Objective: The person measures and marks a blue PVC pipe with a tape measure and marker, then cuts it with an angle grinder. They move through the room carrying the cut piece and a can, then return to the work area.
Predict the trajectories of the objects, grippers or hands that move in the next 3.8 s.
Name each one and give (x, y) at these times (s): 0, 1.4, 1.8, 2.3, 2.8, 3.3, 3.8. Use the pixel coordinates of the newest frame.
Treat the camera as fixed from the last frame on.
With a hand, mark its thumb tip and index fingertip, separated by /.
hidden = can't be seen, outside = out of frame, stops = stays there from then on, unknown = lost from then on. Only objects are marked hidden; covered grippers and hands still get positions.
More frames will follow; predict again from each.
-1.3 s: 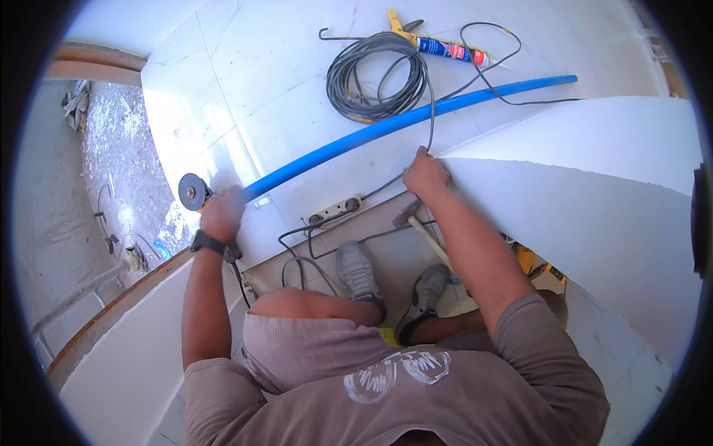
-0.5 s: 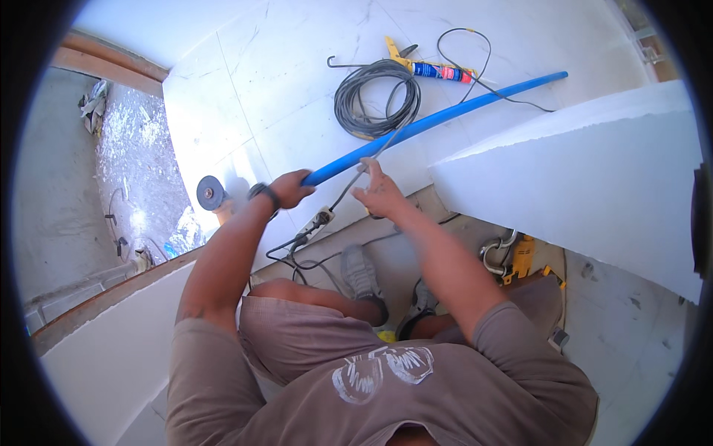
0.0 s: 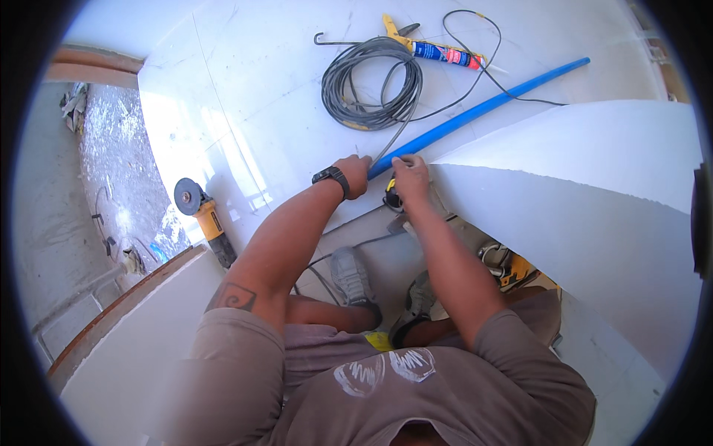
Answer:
blue PVC pipe: (474, 113) (283, 392) (272, 405) (333, 397) (288, 368) (292, 362) (289, 352)
yellow and black tape measure: (392, 197) (402, 357) (287, 405) (265, 394) (306, 366) (314, 363) (308, 350)
left hand: (362, 183)/(364, 163) (243, 418)/(224, 394) (222, 413)/(219, 387) (213, 422)/(216, 420) (231, 410)/(226, 409) (244, 401)/(215, 411) (265, 390)/(266, 366)
right hand: (389, 158)/(391, 160) (409, 351)/(389, 329) (289, 426)/(245, 366) (263, 387)/(260, 358) (302, 356)/(298, 324) (309, 346)/(297, 313) (305, 346)/(303, 314)

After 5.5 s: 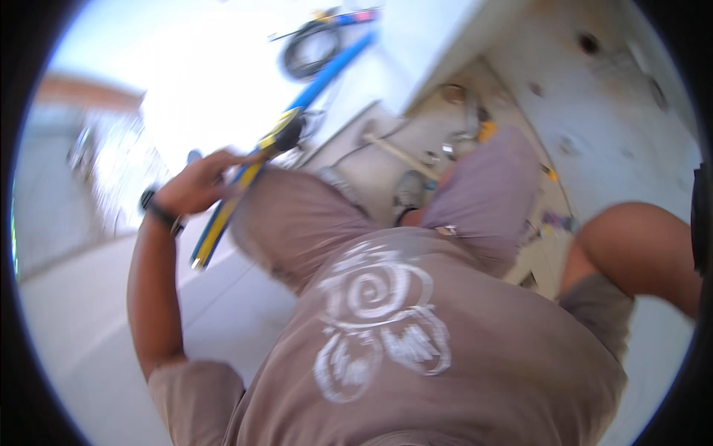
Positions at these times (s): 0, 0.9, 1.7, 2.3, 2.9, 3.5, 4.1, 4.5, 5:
blue PVC pipe: (292, 111) (264, 111) (260, 125) (292, 110) (294, 117) (276, 135) stops
yellow and black tape measure: (285, 132) (232, 150) (261, 171) (291, 158) (283, 150) (294, 147) (297, 156) (299, 155) (294, 139)
white marker pen: hidden (497, 211) (504, 217) (531, 132) (279, 147) (290, 155) (324, 124) (314, 157) (275, 179)
left hand: (234, 193)/(254, 155) (208, 204)/(220, 174) (220, 209)/(241, 179) (240, 200)/(258, 176) (249, 197)/(259, 184) (273, 185)/(265, 183) (272, 191)/(266, 183) stops

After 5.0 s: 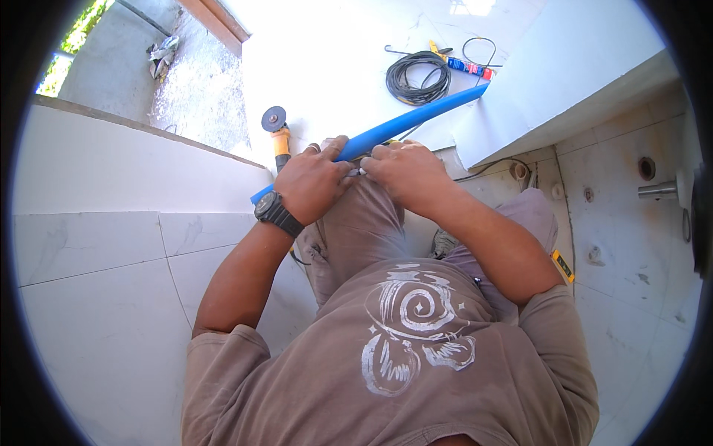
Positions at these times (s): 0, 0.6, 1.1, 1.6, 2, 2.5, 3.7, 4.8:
blue PVC pipe: (373, 137) (372, 137) (371, 133) (367, 134) (364, 136) (366, 134) (356, 136) (353, 149)
yellow and black tape measure: (390, 146) (386, 159) (380, 151) (364, 150) (370, 160) (373, 161) (365, 140) (371, 139)
white marker pen: (359, 171) (385, 162) (367, 149) (354, 153) (358, 174) (363, 170) (360, 155) (361, 153)
left hand: (349, 179)/(346, 170) (343, 178)/(347, 169) (328, 165)/(340, 150) (329, 157)/(323, 157) (324, 159)/(326, 152) (327, 159)/(323, 157) (347, 146)/(339, 142) (354, 140)/(355, 137)
right hand: (378, 175)/(377, 170) (377, 174)/(402, 136) (373, 167)/(386, 133) (364, 170)/(376, 133) (361, 187)/(369, 137) (373, 182)/(373, 144) (372, 163)/(369, 137) (374, 163)/(376, 122)

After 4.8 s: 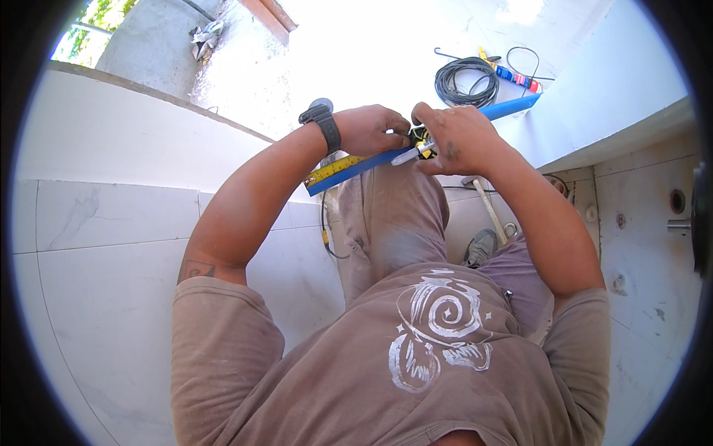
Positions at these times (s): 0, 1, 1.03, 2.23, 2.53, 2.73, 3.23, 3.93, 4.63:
yellow and black tape measure: (422, 140) (440, 144) (440, 140) (439, 139) (439, 139) (439, 139) (438, 140) (423, 141) (425, 139)
white marker pen: (412, 154) (425, 183) (423, 181) (416, 179) (416, 179) (414, 178) (417, 181) (436, 152) (437, 148)
left hand: (406, 140)/(406, 136) (407, 144)/(403, 144) (407, 142)/(403, 143) (404, 137)/(402, 138) (404, 136)/(401, 137) (405, 137)/(401, 137) (405, 137)/(402, 137) (405, 137)/(402, 136) (408, 125)/(399, 126)
right hand: (424, 165)/(429, 124) (396, 180)/(391, 170) (396, 180)/(391, 169) (390, 177)/(387, 167) (391, 177)/(387, 166) (391, 176)/(386, 164) (391, 177)/(388, 169) (415, 156)/(427, 115) (423, 151)/(430, 114)

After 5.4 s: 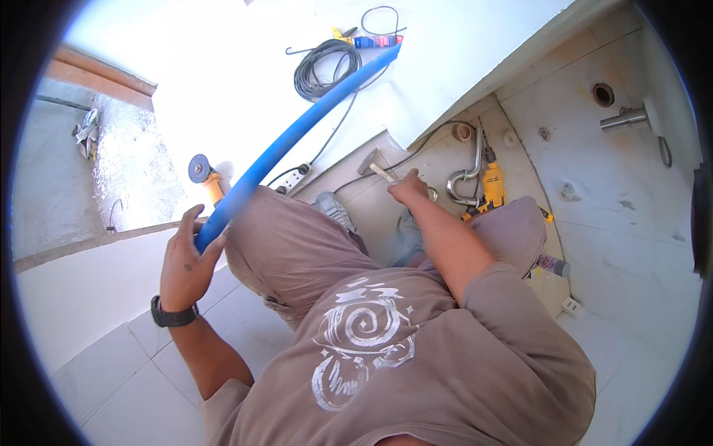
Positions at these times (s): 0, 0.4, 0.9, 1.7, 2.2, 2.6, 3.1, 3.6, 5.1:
blue PVC pipe: (295, 132) (292, 116) (336, 105) (321, 147) stops
yellow and black tape measure: (393, 171) (417, 170) (417, 176) (416, 198) stops
white marker pen: (401, 167) (424, 165) (405, 185) (331, 227) (337, 225) (341, 240) (334, 230) (327, 224) (288, 251)
left hand: (221, 241)/(201, 210) (214, 209)/(210, 186) (262, 175)/(254, 158) (288, 199)/(308, 191) (334, 237)/(344, 210) (338, 251)/(350, 225) (336, 240)/(342, 215) (331, 234)/(338, 216) (328, 245)/(340, 226)
right hand: (393, 187)/(414, 174) (410, 163)/(433, 163) (386, 183)/(385, 174) (335, 270)/(313, 220) (361, 222)/(345, 184) (358, 237)/(356, 224) (356, 216)/(363, 207) (358, 199)/(371, 200) (362, 203)/(369, 206)

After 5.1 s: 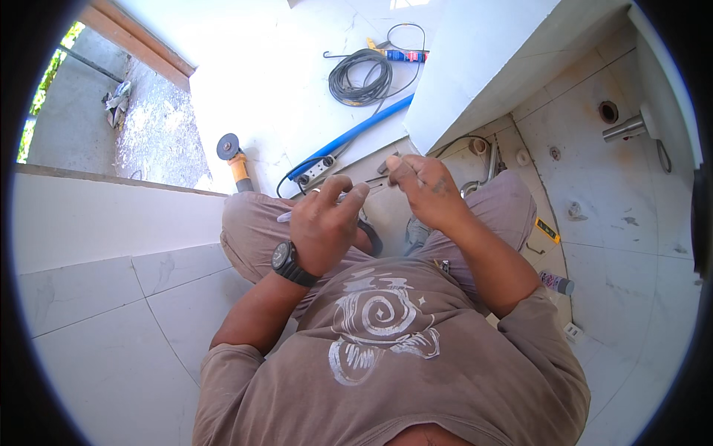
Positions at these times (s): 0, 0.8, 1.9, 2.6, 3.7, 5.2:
white marker pen: (312, 206) (312, 207) (329, 213) (306, 215) (301, 209) (344, 188)
left hand: (349, 209)/(363, 188) (351, 209)/(366, 188) (370, 205)/(370, 197) (367, 228)/(376, 210) (366, 217)/(368, 208) (354, 189)/(356, 182)
right hand: (385, 171)/(390, 180) (382, 180)/(392, 188) (388, 195)/(393, 187) (385, 195)/(389, 206) (385, 199)/(388, 200) (401, 174)/(393, 194)

